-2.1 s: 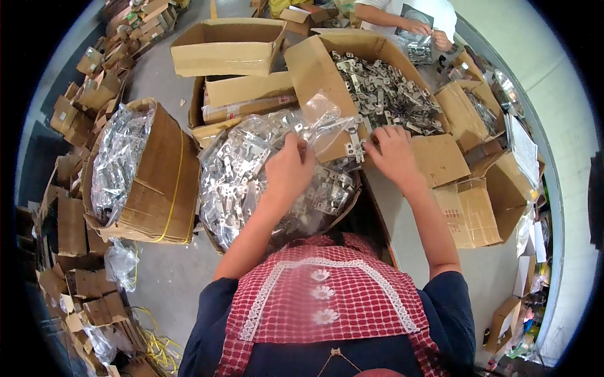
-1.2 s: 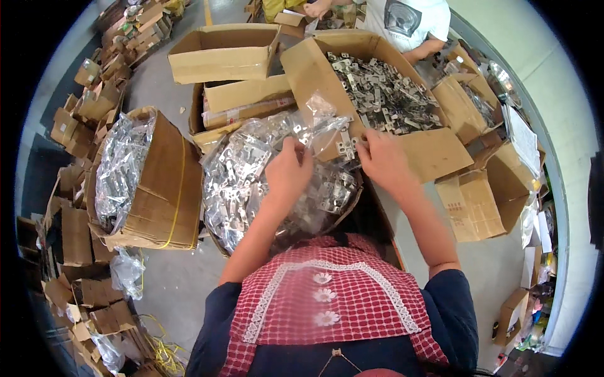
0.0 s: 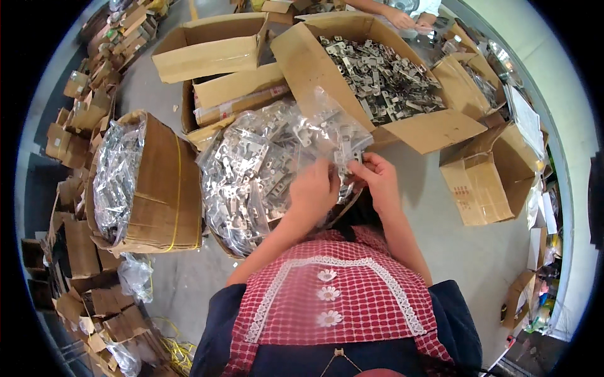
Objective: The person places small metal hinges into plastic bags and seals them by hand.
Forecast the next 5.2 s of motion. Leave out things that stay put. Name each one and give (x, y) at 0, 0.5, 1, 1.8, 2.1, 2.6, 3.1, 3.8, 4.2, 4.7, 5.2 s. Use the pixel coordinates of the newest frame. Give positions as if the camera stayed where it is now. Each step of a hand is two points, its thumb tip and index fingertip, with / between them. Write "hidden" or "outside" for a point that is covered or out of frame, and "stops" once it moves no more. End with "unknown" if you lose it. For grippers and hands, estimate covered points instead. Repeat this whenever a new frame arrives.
clear zip bag: (332, 134) (331, 129) (329, 128) (297, 122) (290, 159) (293, 154) (289, 150) (288, 154) (294, 148) (297, 154) (305, 160)
small metal hinge: (343, 158) (336, 147) (330, 128) hidden hidden hidden hidden hidden hidden hidden hidden
small metal hinge: hidden hidden hidden hidden hidden hidden hidden (380, 71) (322, 169) (311, 190) (318, 189)
left hand: (331, 172)/(326, 167) (335, 171)/(329, 166) (331, 169)/(327, 163) (273, 96)/(267, 91) (274, 186)/(270, 183) (275, 185)/(270, 183) (274, 184)/(268, 182) (272, 184)/(265, 180) (287, 182)/(278, 179) (293, 188)/(287, 183) (310, 193)/(305, 190)
right hand: (351, 164)/(352, 162) (354, 149)/(349, 154) (333, 153)/(337, 162) (361, 81)/(351, 75) (363, 89)/(375, 88) (367, 92)/(375, 86) (364, 89)/(375, 82) (374, 88)/(380, 96) (336, 175)/(331, 184) (325, 185)/(326, 188) (315, 177)/(314, 182)

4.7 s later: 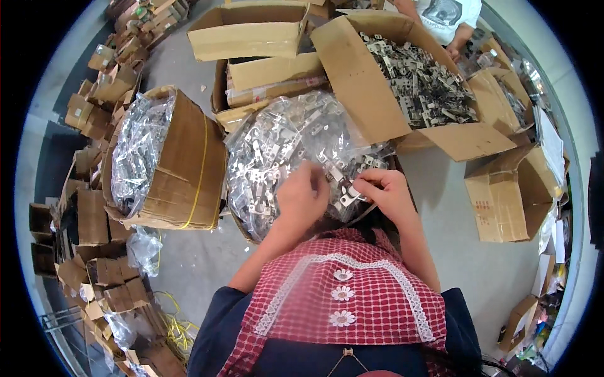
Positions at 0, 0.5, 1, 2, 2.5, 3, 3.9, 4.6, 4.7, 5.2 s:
clear zip bag: (332, 146) (339, 153) (320, 177) (313, 168) (276, 177) (133, 120) hidden hidden hidden hidden
clear zip bag: hidden hidden hidden hidden hidden hidden hidden hidden (520, 165) (413, 107)
cardboard box of empty bags: (511, 196) (511, 196) (511, 196) (511, 196) (511, 196) (511, 196) (524, 196) (507, 198) stops
left hand: (323, 179)/(319, 174) (340, 186)/(336, 183) (296, 167)/(289, 164) (299, 140)/(293, 134) (240, 151)/(234, 146) (102, 105)/(103, 105) (431, 180)/(436, 173) (428, 179)/(435, 171) (438, 178)/(441, 167) (422, 125)/(427, 116)
right hand: (357, 181)/(356, 184) (346, 172)/(345, 176) (351, 166)/(352, 159) (322, 139)/(318, 122) (310, 148)/(303, 134) (390, 123)/(392, 119) (499, 225)/(495, 225) (507, 172)/(503, 167) (526, 164)/(524, 154) (439, 135)/(465, 104)

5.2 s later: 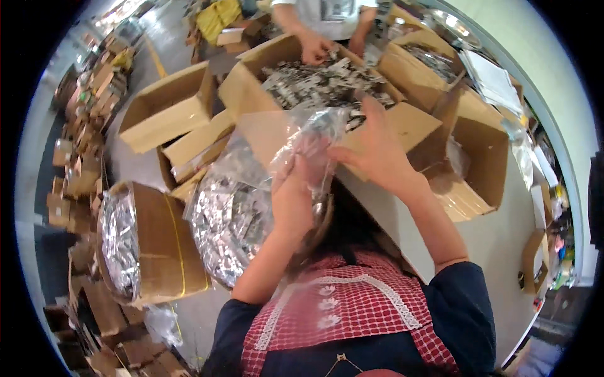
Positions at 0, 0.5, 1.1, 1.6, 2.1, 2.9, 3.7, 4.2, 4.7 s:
clear zip bag: (297, 139) (227, 196) (267, 224) (248, 194) (228, 178) (225, 187) (236, 189) (226, 194) (208, 193)
small metal hinge: hidden hidden hidden hidden hidden (279, 85) (256, 199) hidden hidden
left hand: (308, 155)/(318, 138) (234, 200)/(240, 183) (270, 223)/(281, 231) (263, 212)/(258, 216) (236, 208)/(231, 205) (233, 213)/(217, 204) (257, 205)/(249, 209) (238, 218)/(233, 218) (178, 202)/(176, 207)
right hand: (338, 149)/(354, 104) (265, 193)/(262, 192) (280, 231)/(283, 231) (296, 188)/(288, 170) (306, 162)/(294, 139) (285, 92)/(297, 84) (264, 197)/(261, 192) (249, 206)/(254, 190) (222, 171)/(218, 163)

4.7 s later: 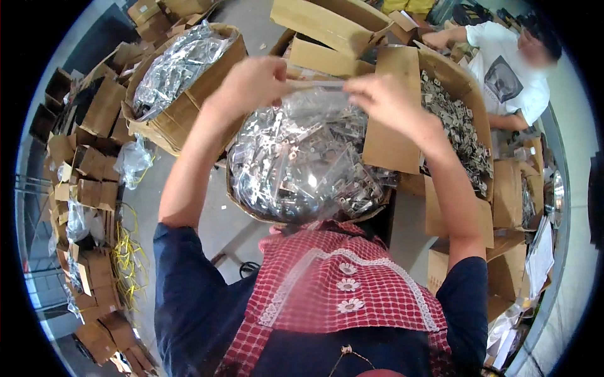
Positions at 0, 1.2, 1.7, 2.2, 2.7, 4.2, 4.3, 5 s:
clear zip bag: (314, 106) (324, 143) (326, 135) (333, 133) (331, 156) (329, 144) (329, 144) (320, 144)
small metal hinge: hidden (430, 101) (372, 168) (354, 160) hidden hidden hidden hidden
small metal hinge: hidden hidden hidden hidden hidden (420, 119) (388, 143) (325, 149)
left hand: (284, 84)/(276, 86) (316, 168)/(311, 165) (317, 161)/(310, 158) (329, 159)/(321, 155) (311, 127)/(303, 124) (315, 164)/(309, 160) (316, 163)/(309, 160) (307, 157)/(298, 153)
right hand: (344, 104)/(345, 94) (437, 112)/(438, 108) (387, 156)/(385, 154) (374, 147)/(369, 139) (338, 132)/(329, 116) (432, 133)/(431, 122) (412, 154)/(407, 139) (354, 162)/(343, 149)

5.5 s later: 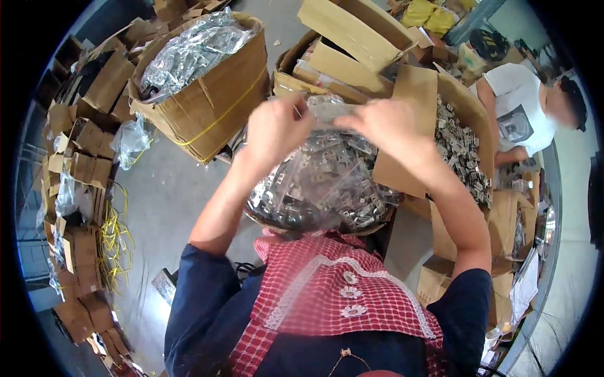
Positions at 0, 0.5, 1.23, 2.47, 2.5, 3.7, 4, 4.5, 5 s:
clear zip bag: (326, 132) (339, 110) (340, 158) (319, 160) (319, 159) hidden hidden hidden hidden
clear zip bag: hidden hidden hidden hidden hidden hidden hidden (470, 300) (494, 268)
left hand: (306, 115)/(300, 111) (311, 96)/(311, 91) (309, 160)/(311, 169) (321, 197)/(317, 201) (318, 197)/(314, 201) (214, 43)/(224, 43) (330, 72)/(336, 76) (384, 147)/(387, 146) (464, 257)/(476, 222)
right hand: (343, 127)/(365, 123) (357, 98)/(361, 88) (366, 138)/(368, 139) (348, 177)/(354, 183) (352, 174)/(358, 180) (515, 276)/(513, 274) (460, 287)/(459, 292) (489, 292)/(489, 289) (515, 276)/(505, 270)

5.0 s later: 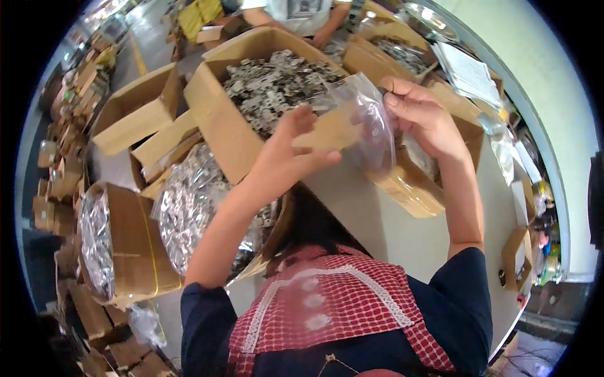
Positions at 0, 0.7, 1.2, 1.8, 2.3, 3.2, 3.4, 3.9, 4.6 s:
clear zip bag: (359, 121) (183, 182) (156, 187) (181, 191) (218, 213) (190, 136) (200, 147) (206, 152) (204, 167)
left hand: (327, 151)/(309, 114) (178, 189)/(186, 183) (173, 214)/(183, 203) (192, 221)/(186, 223) (225, 205)/(234, 213) (196, 169)/(191, 174) (184, 164)/(184, 166) (192, 168)/(190, 168) (194, 169)/(187, 171)
right hand: (389, 96)/(377, 106) (216, 196)/(214, 179) (185, 215)/(186, 206) (214, 196)/(219, 190) (232, 211)/(240, 216) (225, 109)/(222, 106) (273, 75)/(281, 68) (286, 110)/(288, 101) (247, 122)/(256, 111)

